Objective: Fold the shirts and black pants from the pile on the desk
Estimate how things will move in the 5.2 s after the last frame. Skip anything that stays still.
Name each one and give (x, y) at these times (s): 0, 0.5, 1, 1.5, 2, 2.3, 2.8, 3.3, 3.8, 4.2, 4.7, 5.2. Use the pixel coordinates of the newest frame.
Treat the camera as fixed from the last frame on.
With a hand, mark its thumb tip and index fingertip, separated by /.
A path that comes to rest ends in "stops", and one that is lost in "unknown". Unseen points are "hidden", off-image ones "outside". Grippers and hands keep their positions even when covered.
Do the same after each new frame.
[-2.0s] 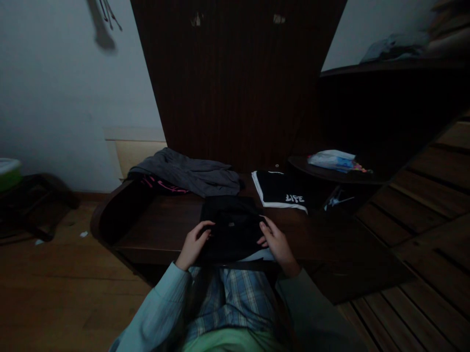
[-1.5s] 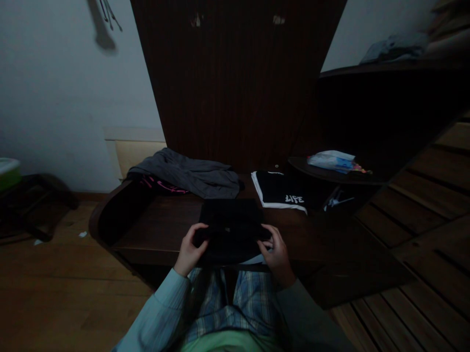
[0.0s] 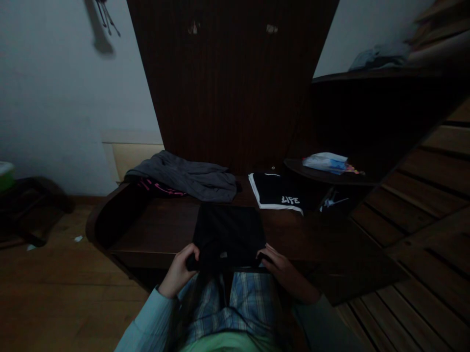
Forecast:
left hand: (202, 263)/(197, 263) (197, 276)/(197, 257) (204, 228)/(207, 220) (205, 221)/(209, 220) (200, 219)/(201, 213) (200, 221)/(200, 214) (195, 219)/(198, 215) (194, 219)/(196, 215) (204, 205)/(203, 200) (205, 205)/(203, 200) (200, 206)/(197, 202) (207, 215)/(204, 206)
right hand: (260, 260)/(253, 256) (269, 264)/(260, 257) (254, 225)/(249, 224) (253, 232)/(252, 220) (257, 226)/(252, 226) (256, 227)/(252, 226) (259, 224)/(262, 222) (257, 228)/(259, 225) (257, 228)/(258, 225) (256, 229)/(258, 226) (256, 228)/(259, 224) (262, 279)/(255, 285)

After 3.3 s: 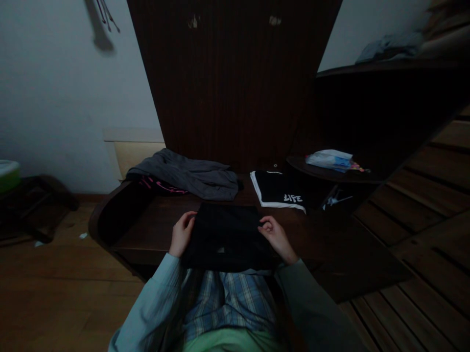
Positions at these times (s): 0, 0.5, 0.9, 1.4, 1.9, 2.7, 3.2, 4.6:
black shirt with small logo: (228, 238) (228, 237) (229, 238) (228, 238) (227, 238) (236, 245) (230, 220) (236, 227)
left hand: (195, 218)/(197, 214) (205, 203)/(204, 199) (206, 204)/(204, 199) (201, 204)/(198, 201) (208, 213)/(205, 205) (204, 210)/(200, 218) (203, 210)/(201, 212) (206, 247)/(206, 243)
right hand: (259, 227)/(261, 224) (258, 227)/(260, 224) (258, 228)/(259, 224) (258, 227)/(261, 223) (264, 278)/(256, 284) (254, 215)/(250, 205) (227, 184)/(220, 177) (268, 245)/(267, 246)

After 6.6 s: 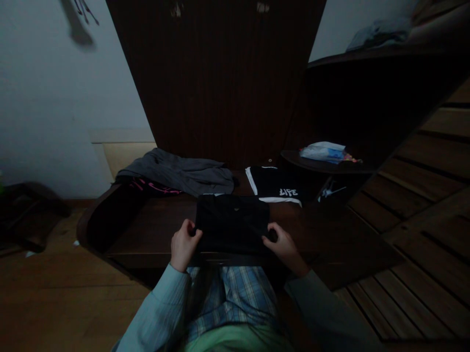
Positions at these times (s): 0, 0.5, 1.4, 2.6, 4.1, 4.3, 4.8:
left hand: (199, 231)/(195, 230) (204, 207)/(205, 195) (203, 210)/(198, 196) (197, 241)/(202, 224) (200, 243)/(194, 247) (199, 244)/(190, 248) (197, 241)/(194, 244)
right hand: (262, 235)/(266, 233) (263, 215)/(259, 209) (255, 211)/(258, 197) (262, 247)/(259, 231) (268, 242)/(269, 231) (268, 242)/(270, 231) (269, 239)/(266, 226)

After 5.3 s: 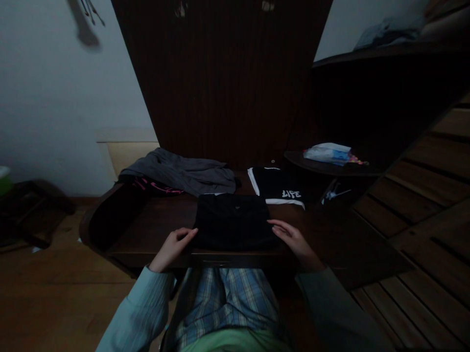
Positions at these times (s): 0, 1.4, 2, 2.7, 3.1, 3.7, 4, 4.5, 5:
black shirt with small logo: (234, 222) (232, 234) (231, 231) (230, 227) (230, 227) (230, 226) (229, 227) (231, 224) (227, 226)
left hand: (199, 233)/(197, 240) (200, 233)/(194, 239) (202, 205)/(201, 204) (196, 208)/(197, 200) (200, 205)/(200, 202) (199, 202)/(198, 202) (199, 201)/(198, 202) (201, 200)/(197, 199) (185, 209)/(181, 220)
right hand: (271, 231)/(266, 224) (263, 225)/(259, 216) (263, 205)/(256, 202) (255, 205)/(253, 197) (255, 205)/(253, 197) (254, 207)/(252, 199) (259, 203)/(260, 192) (243, 220)/(241, 207) (243, 220)/(240, 207)

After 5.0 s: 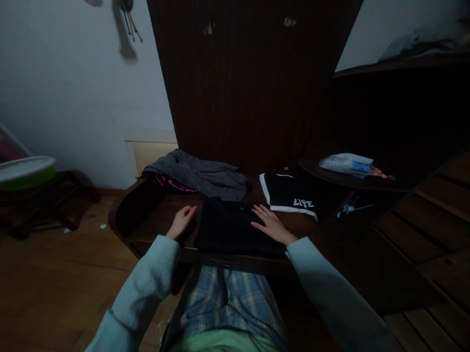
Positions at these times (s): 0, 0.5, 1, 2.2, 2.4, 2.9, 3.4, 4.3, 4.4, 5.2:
left hand: (198, 207)/(193, 216) (206, 250)/(209, 247) (199, 241)/(198, 248) (199, 232)/(194, 241) (199, 233)/(196, 240) (200, 244)/(200, 241) (206, 238)/(206, 243) (202, 242)/(211, 234) (205, 244)/(217, 240) (203, 221)/(196, 211)

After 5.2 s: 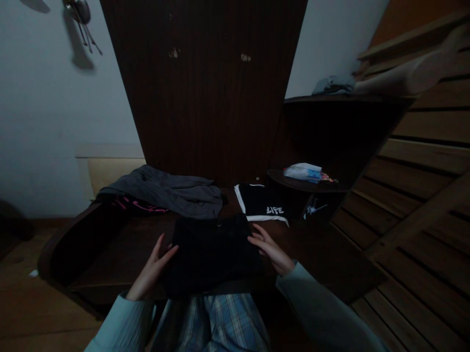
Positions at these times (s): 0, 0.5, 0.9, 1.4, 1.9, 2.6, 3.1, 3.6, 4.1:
black shirt with small logo: (213, 254) (215, 257) (213, 260) (255, 203) (268, 189) (262, 200) stops
left hand: (176, 244)/(167, 233) (185, 253)/(180, 232) (186, 252)/(182, 237) (231, 205)/(230, 190) (251, 192)/(248, 180) (204, 210)/(204, 199) (200, 216)/(198, 214) (166, 206)/(169, 198) (165, 201)/(166, 199)
right hand: (250, 236)/(250, 225) (242, 240)/(236, 234) (241, 242)/(232, 231) (281, 195)/(273, 186) (288, 187)/(281, 181) (279, 197)/(279, 195) (243, 200)/(241, 193) (216, 217)/(214, 217) (217, 218)/(213, 218)

